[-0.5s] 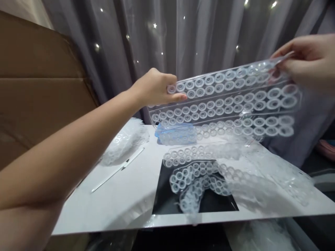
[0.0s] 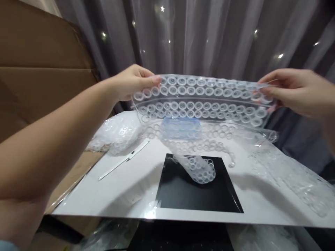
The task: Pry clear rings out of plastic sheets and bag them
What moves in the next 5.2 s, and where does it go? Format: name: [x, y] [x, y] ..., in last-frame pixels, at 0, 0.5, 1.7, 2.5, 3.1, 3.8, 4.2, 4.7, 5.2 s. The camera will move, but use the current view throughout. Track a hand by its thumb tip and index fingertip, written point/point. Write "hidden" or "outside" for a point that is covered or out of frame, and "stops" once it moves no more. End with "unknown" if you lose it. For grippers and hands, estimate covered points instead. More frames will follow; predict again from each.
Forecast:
clear plastic sheet of rings: [202, 125] [188, 172] [204, 144] [192, 120] [182, 184] [180, 172] [182, 177] [183, 175] [183, 173]
left hand: [161, 79]/[158, 88] [215, 148]/[220, 142] [162, 140]/[168, 133] [159, 113]/[159, 99] [165, 148]/[165, 145] [176, 131]/[178, 130] [179, 141]/[177, 142] [186, 139]/[187, 135] [196, 137]/[193, 133]
right hand: [254, 90]/[251, 88] [217, 128]/[213, 126] [256, 141]/[247, 128] [245, 108]/[232, 104] [222, 174]/[217, 171] [206, 142]/[205, 138] [210, 140]/[210, 139] [212, 142]/[210, 138] [214, 138]/[213, 134]

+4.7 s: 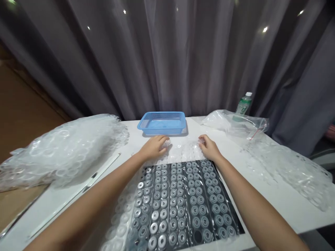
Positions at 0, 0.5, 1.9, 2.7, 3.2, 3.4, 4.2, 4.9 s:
clear plastic sheet of rings: [172, 188] [171, 186] [172, 190] [177, 189] [167, 181] stops
white craft knife: [63, 206] [63, 206] [63, 206] [43, 223] [153, 198] [237, 227] [280, 228] [284, 244]
left hand: [168, 145]/[170, 140] [180, 141]/[177, 136] [146, 150]/[145, 148] [76, 214]/[73, 212] [159, 193]/[161, 196] [221, 229]/[215, 221] outside/[242, 232] outside/[238, 233]
right hand: [200, 144]/[198, 140] [202, 139]/[201, 134] [165, 145]/[160, 142] [162, 149]/[157, 144] [177, 192]/[145, 190] [221, 196]/[211, 187] [245, 226]/[240, 223] [243, 231]/[239, 230]

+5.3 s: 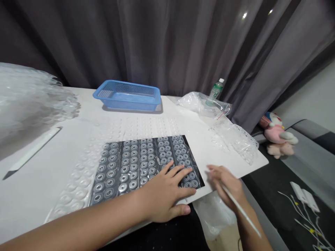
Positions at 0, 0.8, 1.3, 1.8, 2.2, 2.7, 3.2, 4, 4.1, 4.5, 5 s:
white craft knife: [237, 204] [230, 189] [230, 205] [232, 184] [229, 190] [226, 189] [234, 182] [224, 179] [222, 178] [221, 184] [225, 180]
left hand: [190, 212]/[197, 192] [190, 221]/[199, 192] [190, 219]/[198, 192] [192, 221]/[199, 192] [189, 220]/[199, 193] [190, 219]/[198, 193] [190, 220]/[198, 193] stops
right hand: [213, 177]/[208, 176] [204, 191]/[204, 191] [203, 194]/[201, 195] [215, 169]/[214, 167] [203, 186]/[202, 185] [200, 185]/[197, 185] [211, 165]/[211, 164] [198, 177]/[196, 176] [197, 176]/[195, 176] [204, 166]/[200, 164] [200, 178]/[199, 178]

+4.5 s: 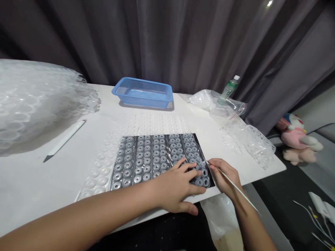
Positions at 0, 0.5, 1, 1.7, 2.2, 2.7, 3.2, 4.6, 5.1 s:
clear plastic sheet of rings: [148, 150] [148, 150] [148, 150] [148, 150] [148, 150] [148, 150] [148, 150] [148, 157] [147, 152]
white craft knife: [233, 184] [238, 181] [237, 182] [231, 187] [243, 179] [227, 171] [232, 180] [179, 117] [175, 119]
left hand: [200, 218]/[208, 191] [198, 216]/[208, 192] [198, 215]/[208, 192] [197, 213]/[208, 190] [193, 211]/[208, 188] [195, 197]/[200, 167] [196, 196]/[199, 168] [129, 108]/[131, 110] [138, 111]/[137, 111]
right hand: [214, 164]/[210, 163] [211, 176]/[209, 176] [209, 176]/[206, 176] [207, 177]/[204, 174] [225, 158]/[223, 156] [205, 165]/[204, 165] [217, 168]/[205, 160] [176, 111]/[180, 110] [173, 115]/[176, 112]

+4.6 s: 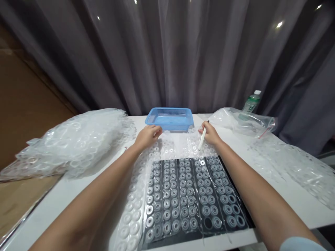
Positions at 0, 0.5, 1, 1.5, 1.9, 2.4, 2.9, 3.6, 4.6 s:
clear plastic sheet of rings: [178, 178] [177, 173] [177, 169] [181, 169] [176, 170] [177, 173] [176, 175] [176, 172] [176, 170]
white craft knife: [203, 136] [199, 138] [215, 162] [240, 203] [275, 231] [277, 209] [240, 218] [248, 199] [203, 134]
left hand: [160, 132]/[161, 133] [167, 133]/[166, 133] [183, 134]/[182, 132] [194, 158]/[189, 157] [140, 199]/[133, 186] [127, 227]/[132, 212] [137, 164]/[133, 165] [146, 145]/[138, 143] [143, 134]/[145, 131]
right hand: [200, 130]/[204, 129] [197, 134]/[199, 131] [209, 155]/[214, 153] [228, 185]/[236, 188] [253, 203]/[263, 210] [264, 192]/[273, 199] [234, 197]/[241, 202] [233, 189]/[243, 191] [202, 129]/[205, 129]

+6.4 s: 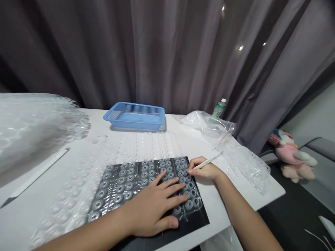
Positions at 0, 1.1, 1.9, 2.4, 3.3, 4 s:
white craft knife: [205, 163] [211, 170] [212, 171] [218, 170] [213, 170] [214, 174]
left hand: [178, 228]/[191, 199] [178, 224]/[191, 197] [180, 225]/[191, 197] [180, 223]/[190, 199] [197, 203]/[195, 205] [205, 220]/[204, 196]
right hand: [188, 174]/[191, 173] [193, 178]/[195, 179] [192, 179]/[193, 180] [199, 164]/[197, 166] [194, 178]/[194, 175] [195, 181]/[195, 181]

